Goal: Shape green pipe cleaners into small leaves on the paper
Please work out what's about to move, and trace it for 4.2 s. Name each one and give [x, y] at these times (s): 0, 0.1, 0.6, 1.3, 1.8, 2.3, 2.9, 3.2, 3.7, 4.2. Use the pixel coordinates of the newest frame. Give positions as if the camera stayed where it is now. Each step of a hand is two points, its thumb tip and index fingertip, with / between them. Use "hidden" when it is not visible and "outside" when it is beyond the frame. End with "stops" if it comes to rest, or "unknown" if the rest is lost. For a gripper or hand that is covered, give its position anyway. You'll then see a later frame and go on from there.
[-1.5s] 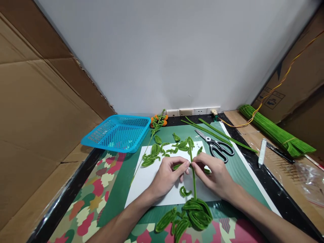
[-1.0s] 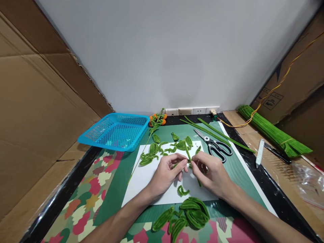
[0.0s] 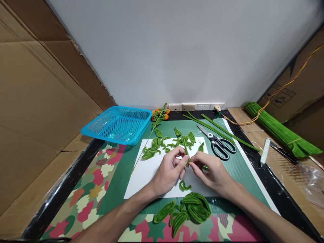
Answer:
green pipe cleaner leaf: [188, 158] [188, 158] [195, 153] [199, 153] [204, 148] [201, 148] [198, 152] [196, 151] [191, 157] [191, 157]
left hand: [191, 157]/[186, 161] [192, 156]/[186, 161] [191, 156]/[189, 159] [187, 150]/[184, 153] [191, 156]/[189, 158] [194, 165]/[192, 173] [198, 173]/[194, 178] [188, 155]/[189, 166] [188, 153]/[186, 160] [193, 159]/[190, 166]
right hand: [192, 164]/[190, 168] [192, 164]/[191, 168] [196, 154]/[197, 161] [197, 153]/[200, 161] [204, 146]/[205, 154] [199, 149]/[200, 151] [199, 150]/[199, 154] [197, 152]/[198, 156] [190, 164]/[193, 164] [190, 162]/[194, 164]

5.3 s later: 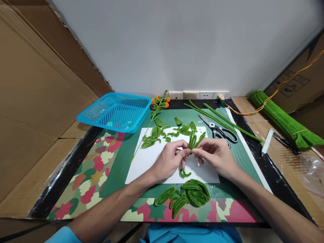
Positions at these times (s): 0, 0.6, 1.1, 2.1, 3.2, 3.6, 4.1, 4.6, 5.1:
green pipe cleaner leaf: [193, 142] [197, 144] [201, 143] [201, 143] [203, 142] [205, 145] stops
left hand: [193, 150]/[188, 156] [193, 153]/[191, 160] [198, 154]/[196, 157] [191, 153]/[189, 158] [193, 154]/[192, 158] [193, 154]/[192, 161] [196, 159]/[194, 164] [194, 159]/[193, 167] [198, 159]/[194, 163]
right hand: [192, 151]/[196, 154] [192, 150]/[200, 158] [195, 143]/[201, 153] [198, 142]/[200, 150] [194, 145]/[204, 161] [192, 148]/[203, 162] [194, 149]/[206, 165] [192, 151]/[205, 165] [194, 150]/[209, 162]

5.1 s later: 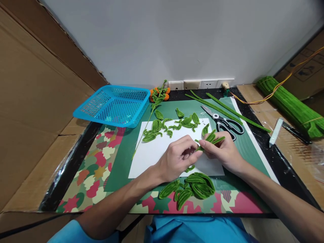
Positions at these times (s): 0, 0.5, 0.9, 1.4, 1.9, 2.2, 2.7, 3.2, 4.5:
green pipe cleaner leaf: [208, 139] [202, 139] [197, 135] [198, 138] [200, 136] [201, 135] [202, 135] [198, 134] [197, 137]
left hand: [201, 152]/[197, 157] [203, 149]/[198, 154] [201, 144]/[195, 150] [201, 147]/[194, 152] [198, 143]/[196, 148] [202, 147]/[191, 149] [200, 142]/[196, 152] [199, 142]/[192, 142] [201, 141]/[196, 141]
right hand: [197, 144]/[213, 156] [197, 141]/[207, 149] [198, 138]/[202, 134] [196, 141]/[198, 139] [198, 136]/[203, 137] [199, 136]/[203, 138] [203, 135]/[206, 133] [199, 139]/[200, 131] [200, 131]/[204, 127]

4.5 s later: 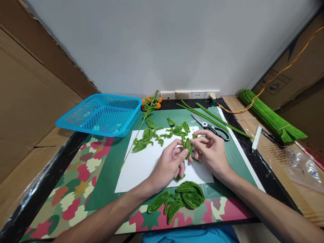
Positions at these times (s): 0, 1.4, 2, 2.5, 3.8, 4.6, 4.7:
green pipe cleaner leaf: [187, 146] [181, 150] [183, 151] [185, 156] [181, 155] stops
left hand: [191, 150]/[187, 150] [184, 145]/[180, 152] [186, 148]/[182, 154] [187, 151]/[185, 154] [182, 148]/[181, 152] [185, 149]/[182, 156] [184, 148]/[181, 156]
right hand: [190, 140]/[194, 136] [186, 147]/[180, 146] [185, 148]/[185, 147] [188, 152]/[185, 153] [185, 154]/[185, 158] [184, 154]/[186, 162] [184, 154]/[187, 162]

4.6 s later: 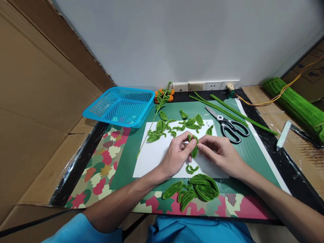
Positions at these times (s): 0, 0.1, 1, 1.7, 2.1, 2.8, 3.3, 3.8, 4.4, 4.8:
green pipe cleaner leaf: [194, 146] [194, 147] [198, 154] [199, 143] [195, 140] [195, 145] [192, 143] [193, 144] [194, 141] [195, 144]
left hand: [198, 140]/[195, 147] [198, 140]/[194, 147] [205, 144]/[205, 151] [205, 146]/[205, 145] [200, 139]/[197, 141] [201, 143]/[199, 146] [199, 140]/[196, 144] [203, 143]/[199, 144] [200, 141]/[197, 144] [201, 145]/[196, 146]
right hand: [197, 145]/[199, 153] [197, 145]/[200, 153] [206, 140]/[196, 138] [208, 138]/[202, 141] [206, 141]/[203, 143] [205, 145]/[209, 154] [204, 146]/[204, 151] [205, 146]/[209, 154] [201, 145]/[199, 142] [204, 146]/[202, 149]

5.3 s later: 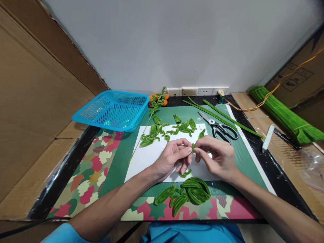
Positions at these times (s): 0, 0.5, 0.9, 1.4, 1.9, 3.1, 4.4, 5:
green pipe cleaner leaf: [189, 148] [187, 146] [183, 146] [182, 146] [182, 146] [182, 149] [183, 149] [199, 144]
left hand: [195, 149]/[191, 151] [192, 145]/[190, 148] [191, 144]/[189, 145] [191, 144]/[188, 147] [192, 145]/[190, 145] [194, 149]/[195, 150] [194, 150]/[192, 151] [187, 153]/[194, 151]
right hand: [196, 149]/[195, 154] [197, 147]/[193, 147] [197, 149]/[194, 152] [194, 154]/[191, 152] [197, 149]/[194, 149] [203, 151]/[191, 146] [195, 149]/[192, 152] [190, 144]/[198, 154]

